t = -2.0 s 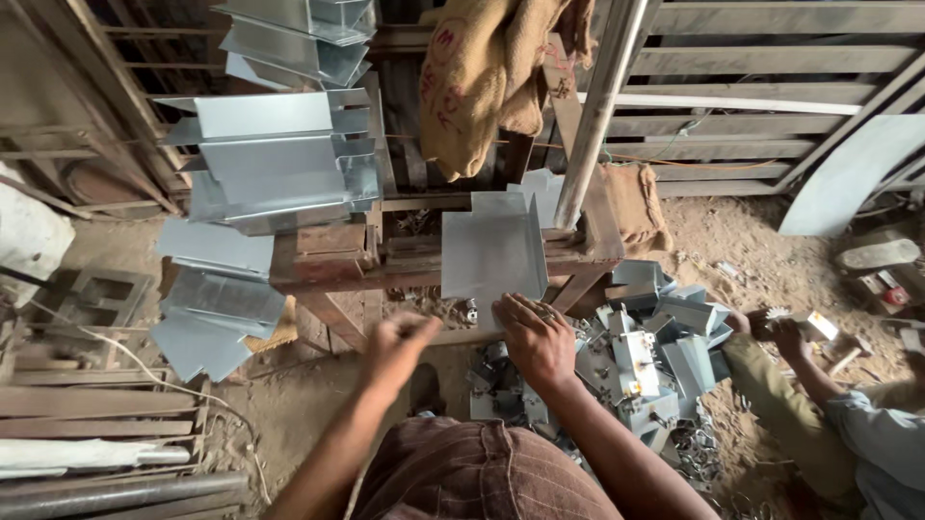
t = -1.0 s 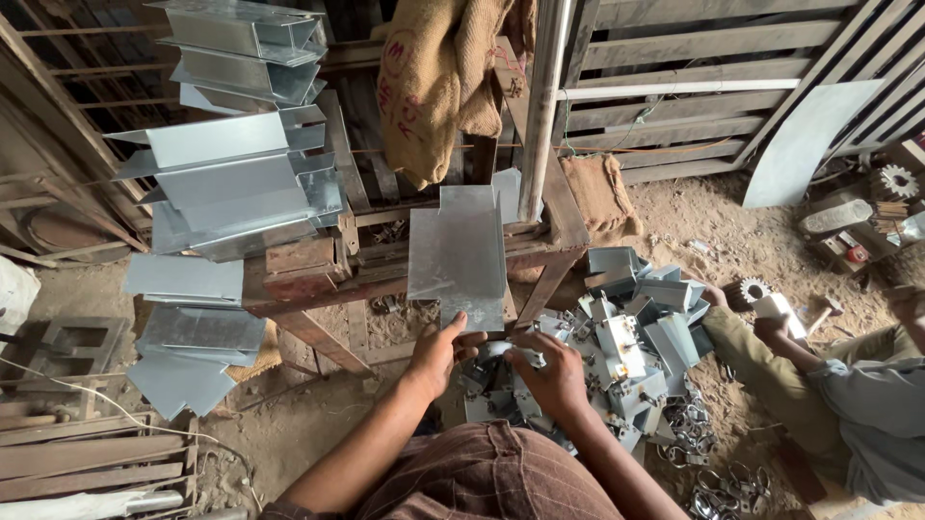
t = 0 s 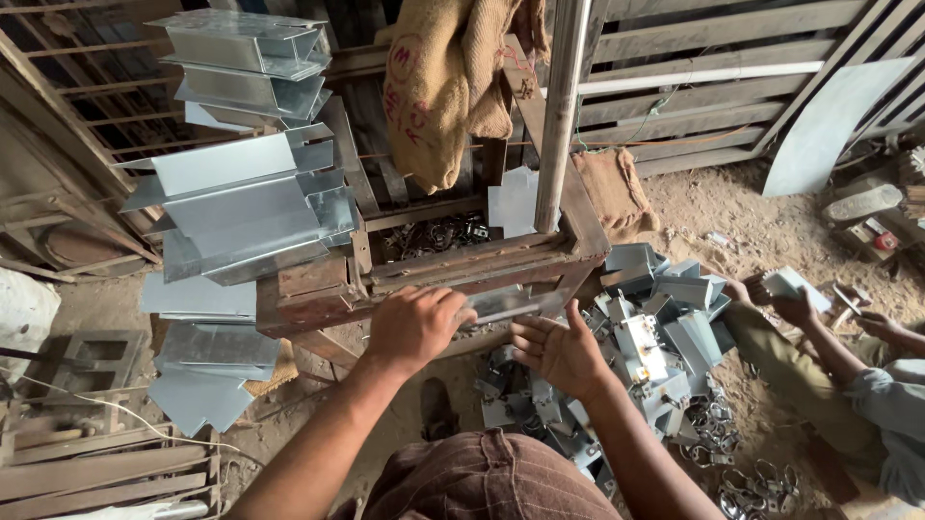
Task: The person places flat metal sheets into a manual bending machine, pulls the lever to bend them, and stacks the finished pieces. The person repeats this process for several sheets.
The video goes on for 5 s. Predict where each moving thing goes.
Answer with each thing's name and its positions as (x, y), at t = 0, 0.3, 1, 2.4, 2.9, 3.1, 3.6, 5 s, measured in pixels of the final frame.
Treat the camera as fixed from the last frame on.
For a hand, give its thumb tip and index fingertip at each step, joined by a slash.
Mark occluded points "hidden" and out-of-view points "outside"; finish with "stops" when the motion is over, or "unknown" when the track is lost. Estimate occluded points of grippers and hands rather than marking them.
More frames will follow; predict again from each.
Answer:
notched metal sheet with white label: (484, 305) (493, 260) (487, 242) (480, 248) (496, 266) (536, 282) (547, 287) (523, 356)
left hand: (472, 308)/(459, 309) (483, 249)/(463, 252) (480, 223)/(464, 203) (458, 223)/(463, 215) (511, 244)/(480, 232) (525, 256)/(498, 256) (487, 333)/(499, 339) (503, 431)/(496, 438)
right hand: (570, 300)/(520, 318) (527, 296)/(518, 276) (502, 279)/(514, 267) (421, 283)/(476, 221) (461, 361)/(498, 290) (501, 396)/(563, 322) (613, 374)/(623, 315) (649, 398)/(639, 396)

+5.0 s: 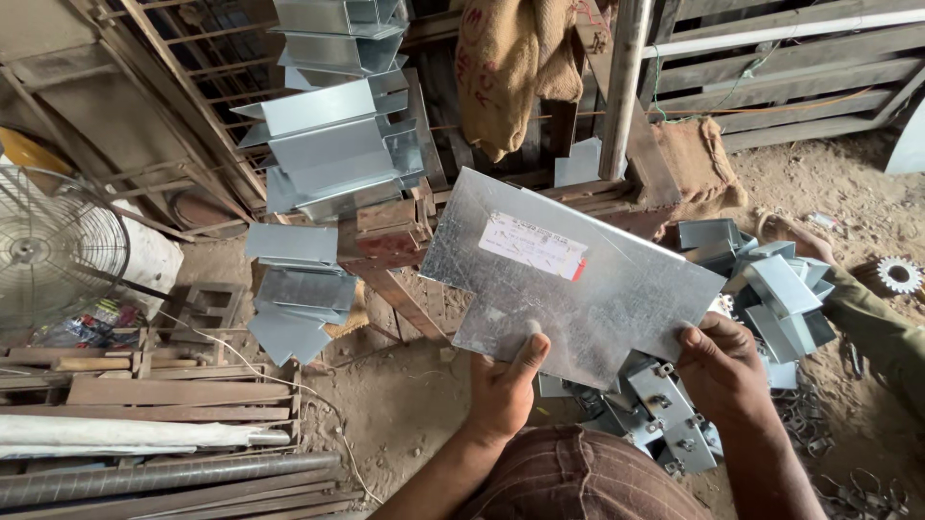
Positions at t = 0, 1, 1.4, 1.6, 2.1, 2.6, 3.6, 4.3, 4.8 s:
left hand: (542, 338)/(535, 345) (532, 333)/(525, 356) (531, 333)/(531, 329) (529, 335)/(533, 335) (531, 337)/(533, 354) (527, 338)/(529, 340) (534, 343)/(532, 362) (535, 344)/(531, 368) (534, 345)/(530, 355)

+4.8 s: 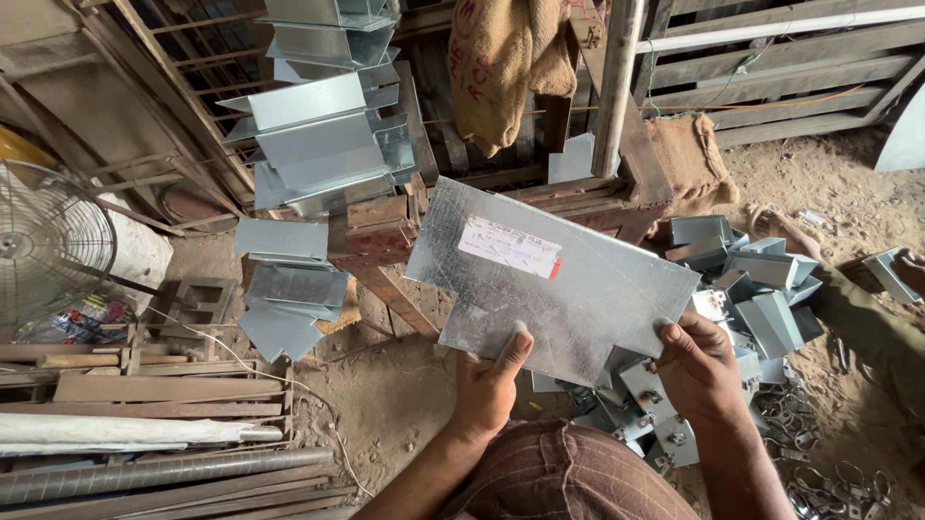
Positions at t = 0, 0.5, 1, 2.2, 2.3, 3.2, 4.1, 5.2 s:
left hand: (523, 340)/(519, 350) (519, 339)/(517, 336) (519, 336)/(515, 344) (517, 337)/(516, 340) (516, 337)/(515, 336) (516, 338)/(514, 342) (519, 331)/(515, 341) (512, 306)/(506, 297)
right hand: (674, 333)/(664, 324) (668, 328)/(656, 318) (669, 325)/(655, 312) (667, 327)/(656, 322) (666, 324)/(656, 320) (665, 325)/(655, 318) (664, 319)/(656, 316) outside

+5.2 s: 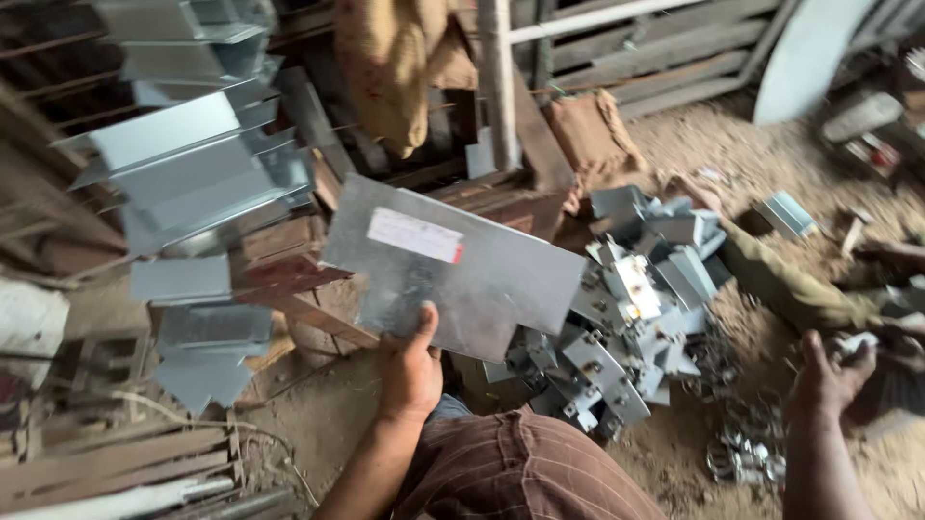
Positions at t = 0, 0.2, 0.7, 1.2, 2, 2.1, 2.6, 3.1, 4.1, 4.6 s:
notched metal sheet with white label: (451, 269) (452, 270) (450, 277) (442, 283) (441, 288) (432, 285) (403, 246) (388, 234) (380, 215) (371, 226)
dark-handled hammer: (853, 348) (834, 349) (635, 378) (639, 367) (637, 363) (624, 362) (584, 313) (575, 336) (566, 147) (545, 130)
left hand: (426, 311)/(423, 302) (428, 315)/(427, 316) (429, 326)/(427, 321) (419, 329)/(420, 330) (416, 335)/(419, 339) (411, 330)/(413, 329) (377, 282)/(378, 266) (358, 266)/(367, 256) (365, 267)/(364, 253) (369, 283)/(364, 272)
right hand: (835, 355)/(833, 354) (787, 343)/(795, 344) (655, 389)/(653, 381) (634, 376)/(628, 349) (639, 372)/(642, 367) (626, 371)/(632, 364) (590, 367)/(589, 363) (587, 391)/(589, 390) (584, 164)/(590, 161) (550, 147)/(556, 143)

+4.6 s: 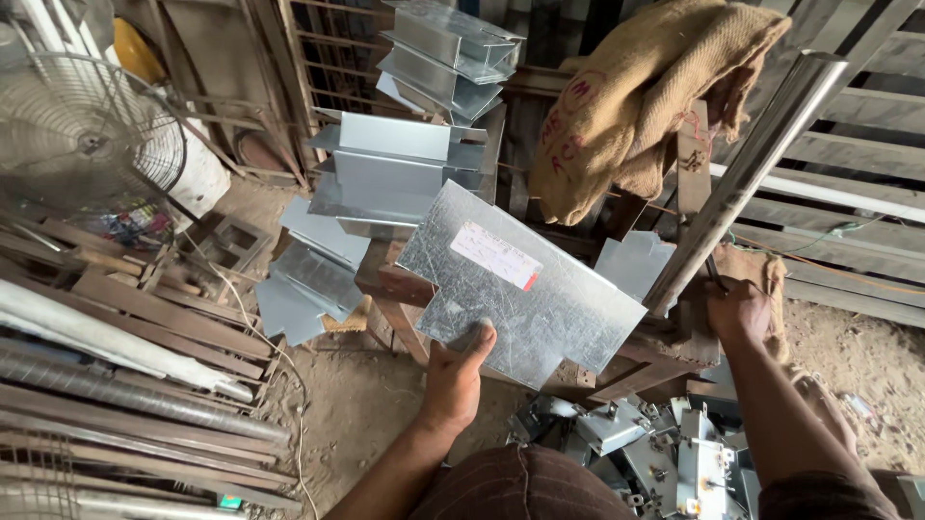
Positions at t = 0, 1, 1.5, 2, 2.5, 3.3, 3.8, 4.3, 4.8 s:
notched metal sheet with white label: (517, 286) (565, 334) (559, 323) (560, 307) (583, 283) (587, 275) (585, 288) (572, 322) (588, 289)
steel pipe lever of the bending machine: (744, 181) (744, 181) (744, 181) (744, 181) (744, 181) (744, 181) (765, 211) (749, 418) (774, 327)
left hand: (489, 334)/(488, 321) (538, 360)/(558, 358) (577, 341)/(587, 340) (574, 299)/(584, 296) (584, 268)/(587, 245) (584, 250)/(598, 242) (591, 278)/(599, 281) (592, 349)/(626, 336) (592, 305)/(597, 308)
right hand: (709, 288)/(716, 286) (649, 377)/(657, 343) (587, 353)/(573, 337) (580, 328)/(566, 316) (542, 329)/(595, 293) (513, 297)/(592, 269) (651, 374)/(677, 343) outside/(778, 460) outside/(839, 343)

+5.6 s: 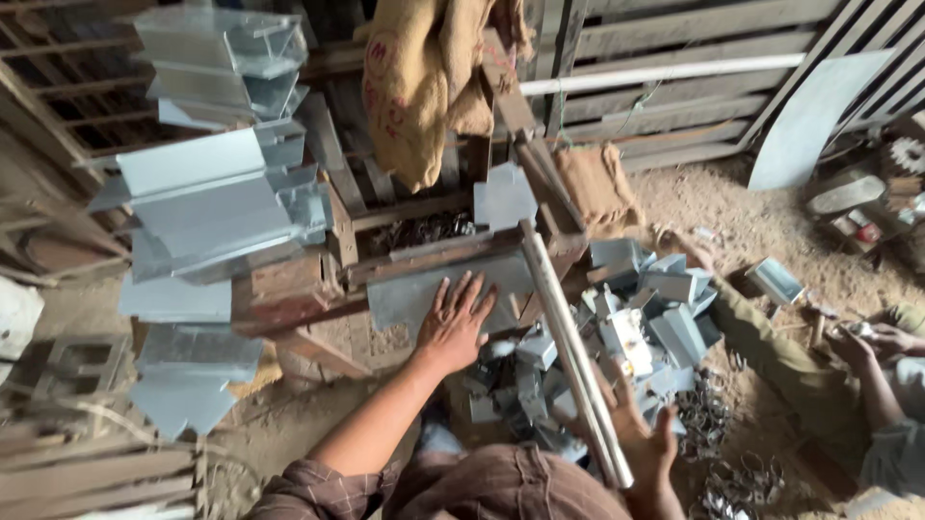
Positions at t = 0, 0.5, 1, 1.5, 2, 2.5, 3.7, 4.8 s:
notched metal sheet with white label: (451, 293) (454, 302) (451, 262) (462, 232) (461, 239) (453, 284) (429, 278) (463, 321)
steel pipe lever of the bending machine: (575, 354) (599, 349) (601, 234) (532, 98) stops
left hand: (483, 334)/(493, 287) (485, 342)/(497, 289) (478, 290)/(482, 271) (473, 210)/(446, 202) (474, 214)/(443, 203) (442, 275)/(412, 264) (426, 339)/(423, 323) (396, 332)/(405, 344)
right hand: (676, 407)/(614, 361) (668, 343)/(610, 328) (685, 219)/(629, 202) (530, 246)/(537, 227) (516, 247)/(534, 245) (522, 313)/(519, 308) (519, 322)/(519, 314) (543, 292)/(525, 291)

